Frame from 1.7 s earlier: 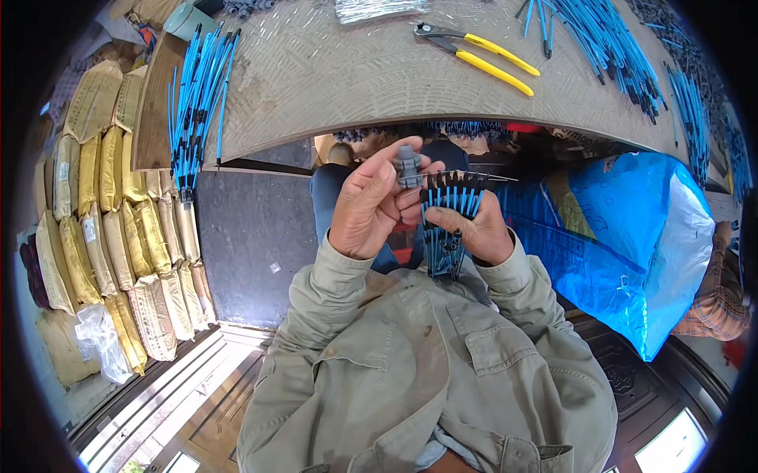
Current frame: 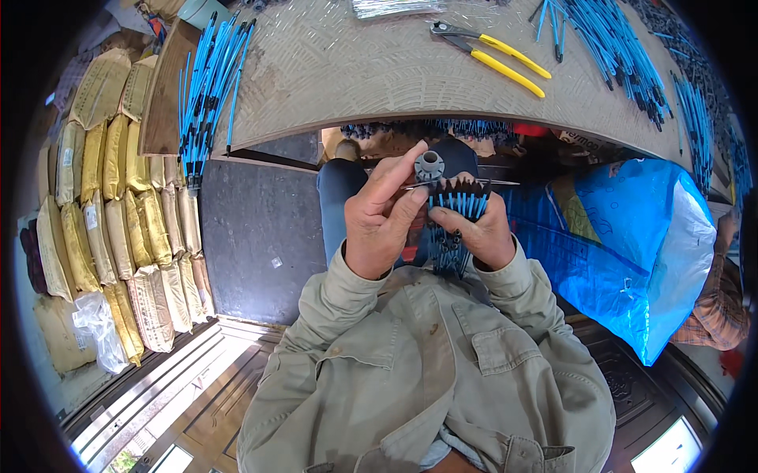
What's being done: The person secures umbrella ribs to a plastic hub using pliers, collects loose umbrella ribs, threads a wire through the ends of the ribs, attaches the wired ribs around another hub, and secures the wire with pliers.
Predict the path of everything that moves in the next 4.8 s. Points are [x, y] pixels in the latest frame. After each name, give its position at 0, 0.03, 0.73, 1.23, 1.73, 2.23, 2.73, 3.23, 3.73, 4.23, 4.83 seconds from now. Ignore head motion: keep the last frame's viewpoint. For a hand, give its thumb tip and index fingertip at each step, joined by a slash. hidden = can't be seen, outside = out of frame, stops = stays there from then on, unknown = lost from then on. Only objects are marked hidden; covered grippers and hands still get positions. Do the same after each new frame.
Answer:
gray plastic hub: [429, 167] [429, 167] [427, 169] [419, 167] [421, 180] [407, 190] [407, 201] [397, 216] [402, 234] [390, 230] [429, 225]
wired bundle of blue umbrella ribs: [452, 225] [452, 225] [455, 227] [449, 225] [456, 231] [449, 237] [447, 238] [444, 249] [437, 248] [416, 233] [453, 246]
left hand: [424, 194]/[419, 151] [424, 194]/[420, 151] [437, 198]/[420, 155] [420, 186]/[415, 153] [422, 198]/[418, 165] [395, 202]/[415, 173] [397, 220]/[410, 185] [381, 229]/[409, 194] [390, 249]/[413, 215] [391, 233]/[409, 214] [416, 247]/[440, 214]
right hand: [434, 214]/[433, 197] [434, 215]/[432, 197] [438, 212]/[437, 201] [431, 218]/[426, 191] [440, 208]/[443, 188] [429, 218]/[426, 190] [433, 223]/[430, 190] [425, 230]/[413, 211] [422, 257]/[424, 232] [413, 242]/[420, 225] [440, 252]/[442, 224]

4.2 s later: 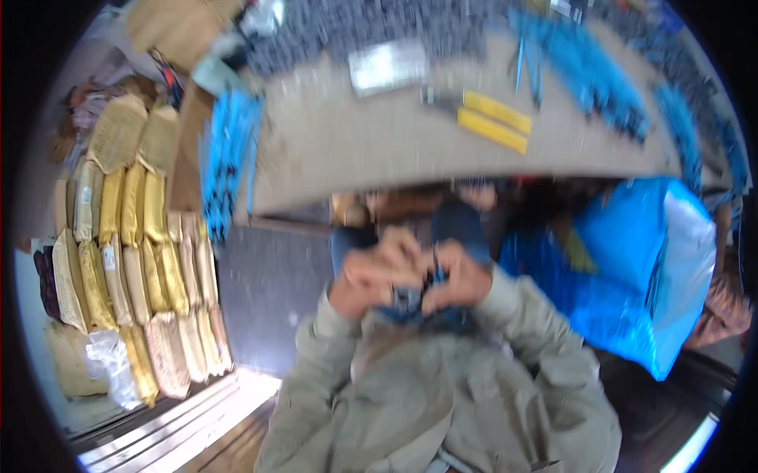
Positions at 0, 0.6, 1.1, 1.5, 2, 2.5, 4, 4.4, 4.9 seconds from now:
gray plastic hub: [405, 297] [436, 292] [422, 278] [419, 290] [435, 342] [437, 283] [424, 226] [416, 218] [399, 232]
wired bundle of blue umbrella ribs: [426, 298] [457, 307] [450, 306] [446, 309] [455, 323] [454, 303] [443, 272] [444, 276] [433, 274]
left hand: [406, 299]/[420, 283] [426, 309]/[445, 282] [411, 290]/[432, 262] [403, 301]/[424, 272] [411, 349]/[443, 324] [438, 310]/[435, 269] [424, 240]/[417, 219] [421, 231]/[411, 210] [402, 245]/[393, 220]
right hand: [424, 306]/[430, 292] [446, 312]/[448, 290] [437, 295]/[434, 282] [434, 309]/[431, 293] [453, 354]/[452, 328] [432, 304]/[453, 295] [439, 286]/[451, 260] [440, 375]/[424, 338] [449, 264]/[450, 242]

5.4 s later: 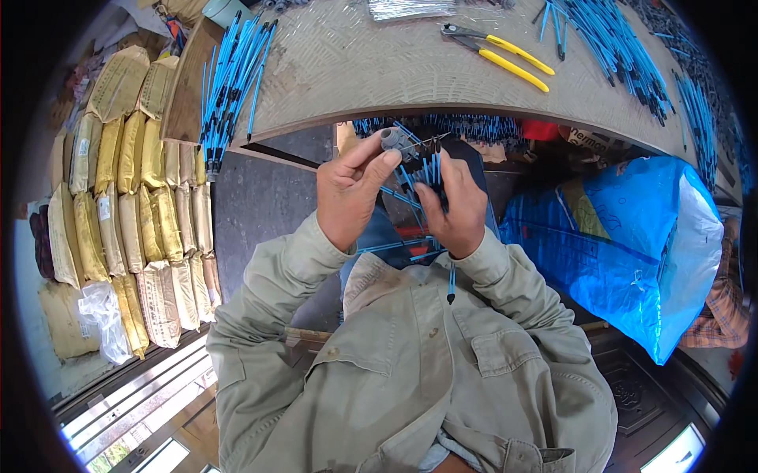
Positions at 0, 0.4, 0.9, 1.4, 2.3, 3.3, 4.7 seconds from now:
gray plastic hub: [398, 143] [402, 132] [406, 135] [410, 127] [417, 136] [421, 153] [425, 165]
wired bundle of blue umbrella ribs: [424, 186] [428, 186] [429, 184] [437, 188] [438, 191] [442, 209] [445, 215]
left hand: [391, 156]/[395, 133] [402, 149]/[401, 124] [405, 149]/[402, 126] [412, 141]/[407, 117] [418, 150]/[416, 126] [420, 169]/[422, 140] [423, 184]/[424, 153]
right hand: [427, 182]/[439, 145] [436, 176]/[440, 130] [433, 194]/[450, 135] [446, 243]/[467, 179] [450, 186]/[448, 148] [447, 185]/[443, 173] [441, 193]/[442, 187]

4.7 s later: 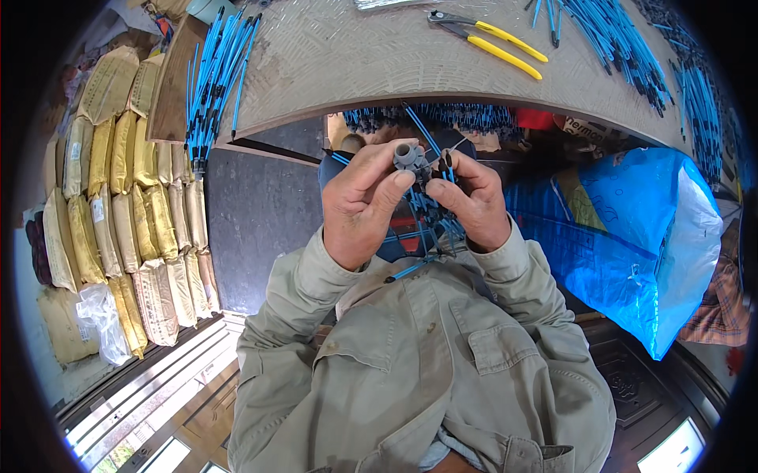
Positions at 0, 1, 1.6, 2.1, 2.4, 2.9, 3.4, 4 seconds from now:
gray plastic hub: [410, 158] [410, 165] [413, 174] [409, 175] [405, 185] [385, 181] [374, 170] [383, 139]
wired bundle of blue umbrella ribs: [432, 209] [434, 221] [436, 222] [434, 225] [432, 233] [420, 213] [420, 216] [412, 196]
left hand: [408, 178]/[409, 145] [409, 188]/[411, 151] [414, 193]/[415, 159] [411, 196]/[412, 161] [415, 204]/[413, 165] [395, 195]/[389, 160] [380, 181]/[374, 155] [389, 154]/[384, 142]
right hand: [428, 187]/[429, 181] [425, 207]/[430, 184] [431, 204]/[444, 164] [423, 217]/[433, 185] [416, 220]/[424, 182] [421, 213]/[429, 190] [415, 201]/[408, 181] [419, 175]/[415, 154]

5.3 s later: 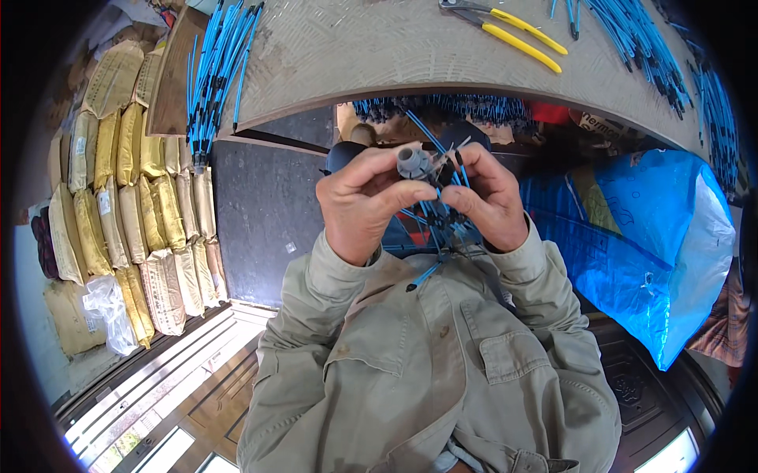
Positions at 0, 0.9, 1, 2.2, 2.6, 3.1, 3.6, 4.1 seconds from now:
gray plastic hub: [413, 162] [410, 172] [409, 171] [396, 163] [401, 172] [411, 193] [386, 189] [382, 189]
wired bundle of blue umbrella ribs: [439, 210] [434, 212] [433, 211] [426, 208] [427, 211] [434, 219] [428, 215] [421, 218]
left hand: [424, 191]/[413, 151] [422, 198]/[410, 156] [421, 198]/[409, 156] [405, 183]/[396, 149] [417, 192]/[403, 152] [430, 212]/[417, 170] [391, 204]/[389, 166] [391, 204]/[389, 169]
right hand: [443, 198]/[442, 170] [428, 220]/[456, 188] [427, 220]/[453, 190] [427, 201]/[420, 170] [433, 203]/[425, 176] [430, 220]/[435, 200] [434, 223]/[440, 195] [439, 214]/[424, 182]

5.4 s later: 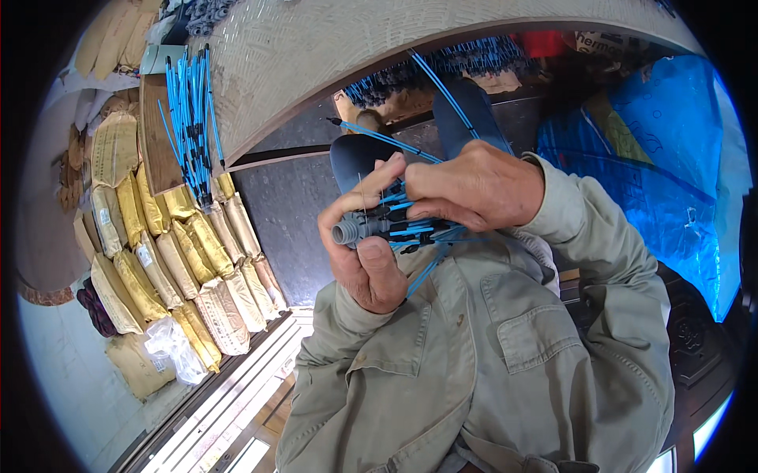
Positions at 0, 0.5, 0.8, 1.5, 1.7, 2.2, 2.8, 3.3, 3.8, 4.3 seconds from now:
gray plastic hub: [358, 229] [382, 248] [368, 246] [269, 300] [318, 298] [295, 249] [282, 237] [285, 217] [273, 228] [277, 234]
wired bundle of blue umbrella ribs: [418, 225] [429, 230] [423, 224] [321, 259] [363, 243] [357, 228] [347, 230] [339, 216] [321, 231] [305, 235]
left hand: [371, 248]/[369, 201] [410, 267]/[396, 214] [395, 233]/[374, 209] [269, 287]/[265, 281] [328, 287]/[318, 282] [314, 241]/[301, 236] [300, 229]/[289, 224] [301, 207]/[286, 200] [290, 224]/[277, 216] [295, 225]/[275, 218]
right hand: [425, 219]/[423, 195] [447, 230]/[441, 213] [432, 238]/[423, 216] [386, 173]/[381, 160] [364, 197]/[355, 183] [393, 249]/[392, 240] unknown

